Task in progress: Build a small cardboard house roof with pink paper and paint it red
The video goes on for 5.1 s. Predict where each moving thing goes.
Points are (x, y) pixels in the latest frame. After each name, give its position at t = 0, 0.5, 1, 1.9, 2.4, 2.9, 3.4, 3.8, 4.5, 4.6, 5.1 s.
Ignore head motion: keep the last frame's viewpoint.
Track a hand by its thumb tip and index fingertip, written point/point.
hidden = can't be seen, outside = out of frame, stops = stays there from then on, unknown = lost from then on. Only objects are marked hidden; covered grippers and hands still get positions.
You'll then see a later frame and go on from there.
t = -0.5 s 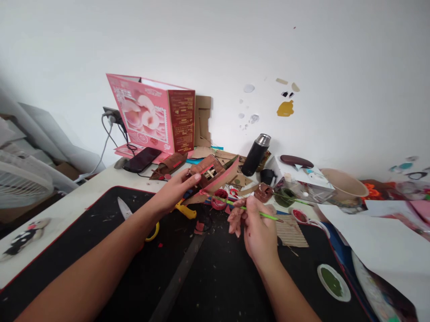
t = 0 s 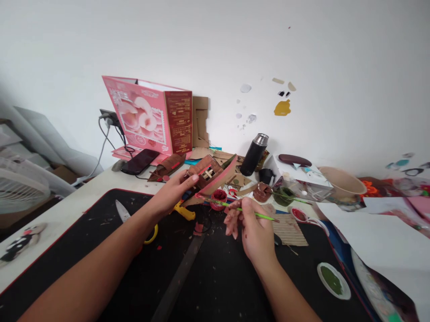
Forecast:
green paintbrush: (238, 208) (244, 206) (246, 204) (249, 202) (240, 206) (234, 211) (229, 213) (237, 209) (227, 214) (229, 214) (236, 211)
right hand: (243, 197)/(230, 208) (250, 195)/(235, 204) (255, 192)/(239, 202) (260, 190)/(244, 199) (249, 194)/(234, 205) (239, 197)/(226, 210) (233, 200)/(221, 212) (244, 196)/(230, 207) (229, 202)/(218, 213) (233, 201)/(221, 211) (239, 198)/(226, 208)

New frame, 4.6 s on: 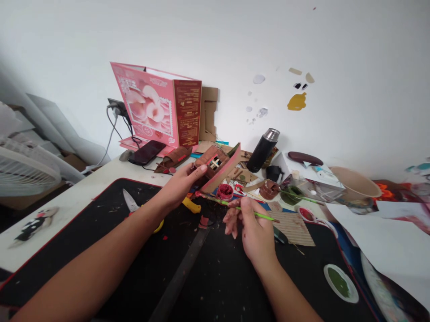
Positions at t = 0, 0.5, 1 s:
right hand: (243, 196)/(229, 206) (250, 193)/(234, 203) (233, 200)/(220, 212)

